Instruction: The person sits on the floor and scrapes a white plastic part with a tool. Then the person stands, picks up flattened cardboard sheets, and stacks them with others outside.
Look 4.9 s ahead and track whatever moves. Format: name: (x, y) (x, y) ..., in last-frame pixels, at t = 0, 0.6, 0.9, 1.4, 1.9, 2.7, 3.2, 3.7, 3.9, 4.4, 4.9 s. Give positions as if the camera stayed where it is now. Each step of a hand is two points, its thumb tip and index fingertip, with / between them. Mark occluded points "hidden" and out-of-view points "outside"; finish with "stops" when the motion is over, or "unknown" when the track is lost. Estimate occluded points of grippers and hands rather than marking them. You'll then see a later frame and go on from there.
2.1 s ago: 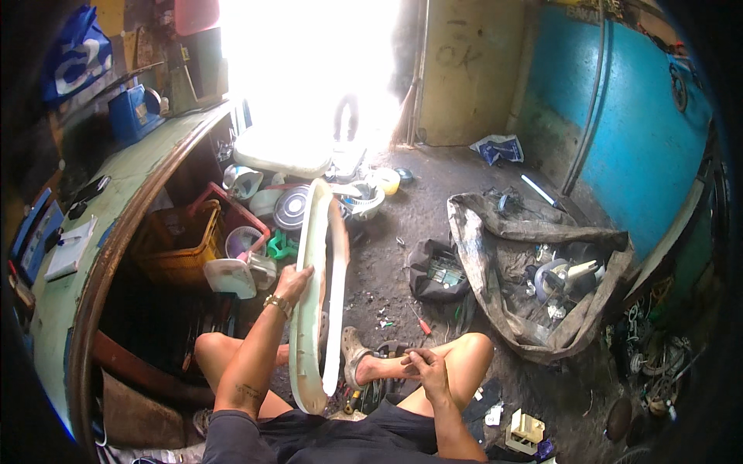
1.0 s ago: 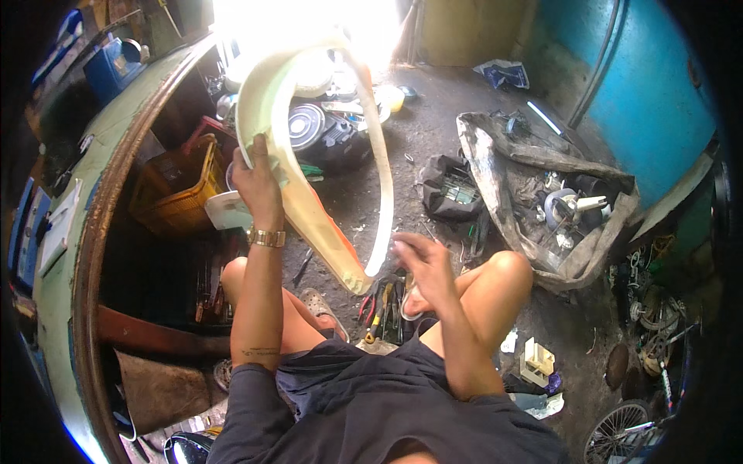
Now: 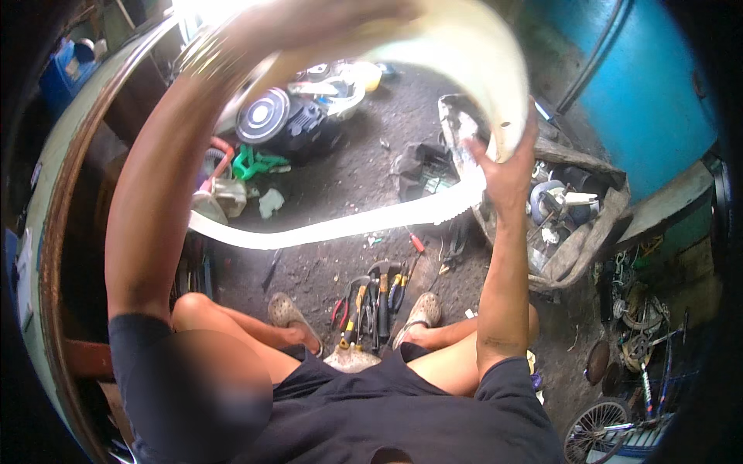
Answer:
white oval plastic frame: (360, 128) (282, 161) (264, 142) (287, 227) (212, 168) (241, 178) (262, 163) (270, 194) (268, 193) (262, 200) (281, 194)
black-handled knife: (272, 269) (272, 269) (272, 269) (272, 269) (272, 269) (319, 267) (349, 266) (368, 252) (367, 258) (336, 271) (337, 268)
left hand: (388, 15)/outside (217, 254)/(224, 221) (195, 201)/(216, 195) (236, 240)/(245, 237) (210, 199)/(217, 200) (224, 184)/(231, 184) (263, 175)/(268, 183) (246, 168)/(251, 177) (246, 159)/(248, 166) (304, 239)/(301, 238) (307, 227)/(300, 227)
right hand: (474, 140)/(527, 104) (406, 230)/(407, 227) (378, 224)/(375, 228) (373, 312)/(375, 313) (353, 315)/(356, 315) (261, 289)/(266, 283) (347, 300)/(347, 294) (367, 268)/(370, 261) (371, 266)/(372, 263) (344, 286)/(348, 286) (348, 285)/(354, 285)

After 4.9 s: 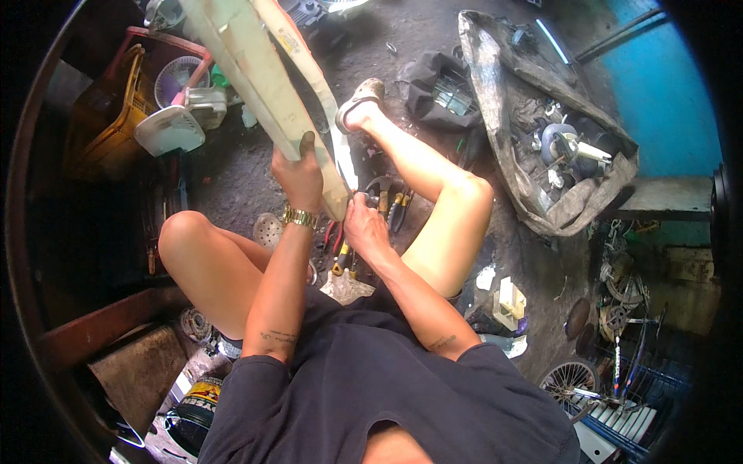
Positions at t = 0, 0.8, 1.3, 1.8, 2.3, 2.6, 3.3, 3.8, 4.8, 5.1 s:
white oval plastic frame: (279, 93) (307, 75) (287, 60) (280, 60) (283, 61) (285, 62) (273, 58) (271, 60) (338, 40) (340, 41)
black-handled knife: (347, 188) (360, 180) (389, 163) (395, 169) (391, 168) (386, 172) (377, 171) (371, 173) (359, 178) (371, 181)
left hand: (310, 135)/(301, 134) (327, 117)/(313, 115) (319, 108)/(305, 112) (314, 107)/(300, 111) (316, 107)/(301, 110) (314, 108)/(300, 111) (304, 106)/(294, 106) (305, 113)/(292, 115) (324, 135)/(316, 139) (320, 138)/(314, 144)
right hand: (353, 206)/(359, 206) (352, 205)/(358, 203) (360, 200)/(366, 204) (369, 216)/(375, 219) (370, 215)/(376, 217) (367, 215)/(371, 215) (355, 207)/(357, 203) (342, 189)/(345, 187) (340, 174)/(345, 176) (345, 190)/(348, 189)

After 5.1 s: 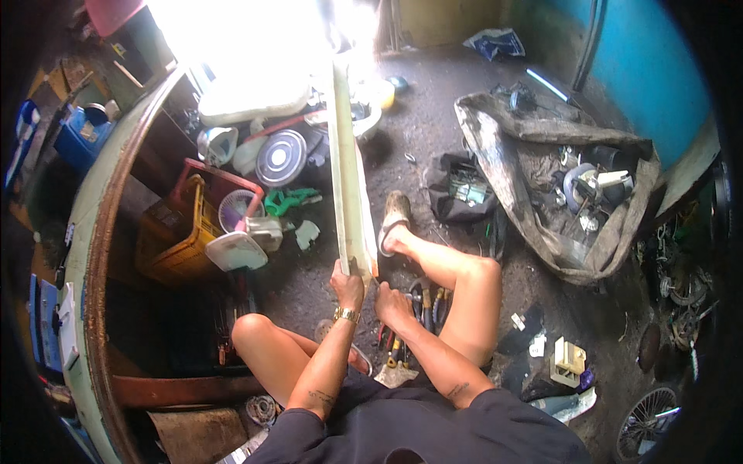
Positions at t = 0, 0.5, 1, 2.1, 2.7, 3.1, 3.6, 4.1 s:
white oval plastic frame: (351, 174) (351, 173) (342, 171) (319, 177) (322, 180) (313, 187) (319, 190) (332, 179)
black-handled knife: (377, 283) (375, 273) (375, 277) (361, 275) (366, 276) (360, 272) (369, 286) (381, 348)
left hand: (352, 255)/(350, 260) (357, 254)/(353, 257) (347, 248)/(346, 252) (326, 250)/(327, 250) (328, 245)/(328, 248) (311, 244)/(311, 247) (316, 241)/(317, 244) (332, 248)/(332, 250)
right hand: (382, 293)/(386, 292) (379, 278)/(380, 275) (381, 286)/(384, 284) (368, 282)/(370, 277) (374, 285)/(376, 283) (367, 278)/(372, 279) (377, 296)/(384, 298) (345, 242)/(349, 238)

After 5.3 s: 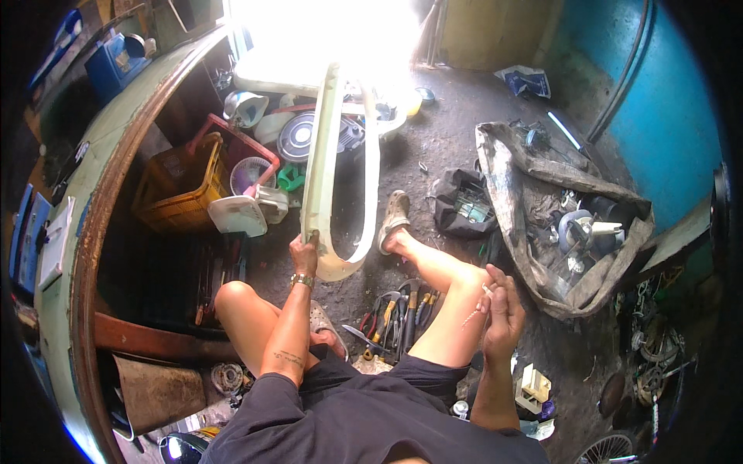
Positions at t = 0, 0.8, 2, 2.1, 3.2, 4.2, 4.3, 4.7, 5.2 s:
white oval plastic frame: (339, 174) (359, 171) (372, 180) (372, 181) (374, 165) (370, 173) (371, 172) (351, 167) (314, 68)
left hand: (316, 235)/(315, 240) (334, 244)/(331, 244) (346, 251)/(344, 249) (345, 252)/(345, 249) (348, 256)/(350, 246) (351, 248)/(349, 248) (351, 246)/(350, 246) (338, 234)/(336, 235) (295, 97)/(305, 90)
right hand: (493, 288)/(485, 273) (356, 276)/(355, 267) (367, 291)/(374, 289) (367, 291)/(374, 289) (367, 288)/(373, 285) (373, 287)/(377, 287) (368, 291)/(373, 291) (365, 307)/(372, 308) (363, 305)/(366, 310)

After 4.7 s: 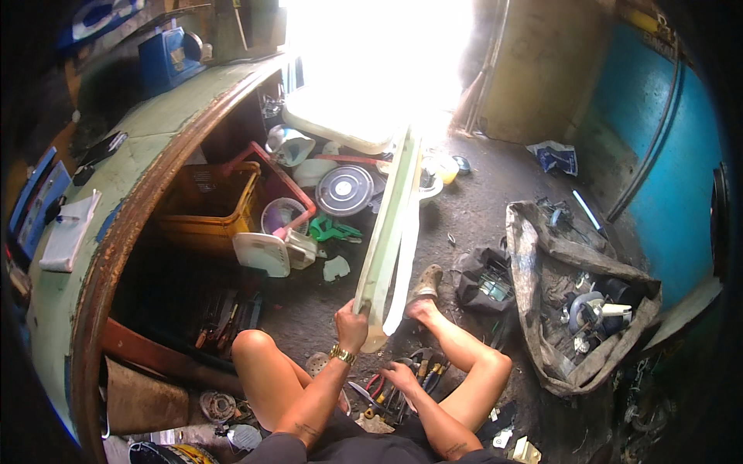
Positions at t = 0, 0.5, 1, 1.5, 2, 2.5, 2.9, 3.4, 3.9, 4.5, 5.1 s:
white oval plastic frame: (392, 238) (362, 130) (323, 128) stops
peeled orange-and-white sticker strip: hidden hidden hidden hidden (385, 350) (385, 350) (385, 350) (420, 334) (545, 22) hidden hidden
left hand: (367, 300)/(364, 300) (344, 153)/(355, 148) (358, 150)/(360, 151) (373, 164)/(369, 164) (330, 227)/(327, 226) (295, 232)/(293, 232) (360, 269)/(359, 261) (359, 309)/(356, 306) (513, 196)/(494, 207) (388, 310)/(385, 317) (347, 108)/(342, 116)
right hand: (376, 370)/(382, 371) (377, 368)/(378, 373) (379, 363)/(378, 368) (372, 354)/(381, 344) (485, 371)/(485, 363) (551, 307)/(548, 295) (394, 350)/(397, 349) (414, 345)/(415, 347) (549, 47)/(546, 52) (513, 104)/(497, 110) (595, 284)/(594, 294)

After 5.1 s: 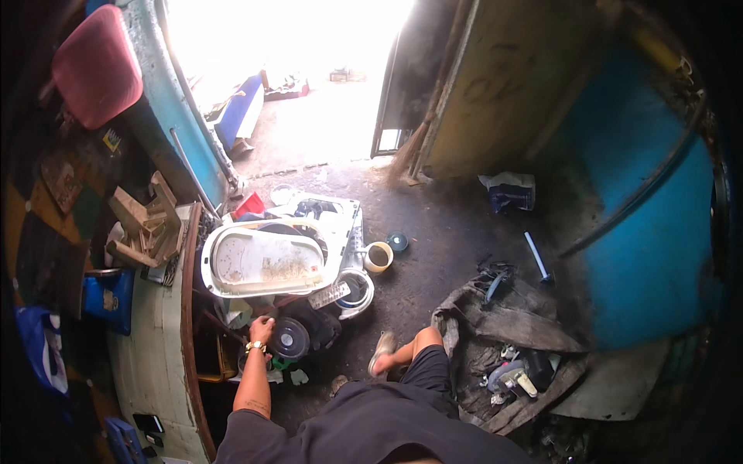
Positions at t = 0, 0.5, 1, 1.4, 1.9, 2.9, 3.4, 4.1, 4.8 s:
flattened Honda cardboard sheets: hidden hidden hidden hidden hidden (379, 5) (379, 5) (379, 5) (348, 25)
left hand: (272, 320)/(271, 320) (318, 279)/(316, 282) (318, 220)/(318, 226) (335, 90)/(333, 94) (294, 130)/(293, 134) (320, 44)/(319, 47) (327, 54)/(324, 59) (332, 49)/(331, 51) (336, 55)/(334, 59)
right hand: (468, 428)/(465, 433) (474, 237)/(471, 239) (392, 121)/(390, 123) (360, 100)/(360, 103) (362, 102)/(362, 105) (368, 73)/(368, 76) (372, 39)/(374, 40) (347, 42)/(348, 41) (381, 35)/(385, 36)

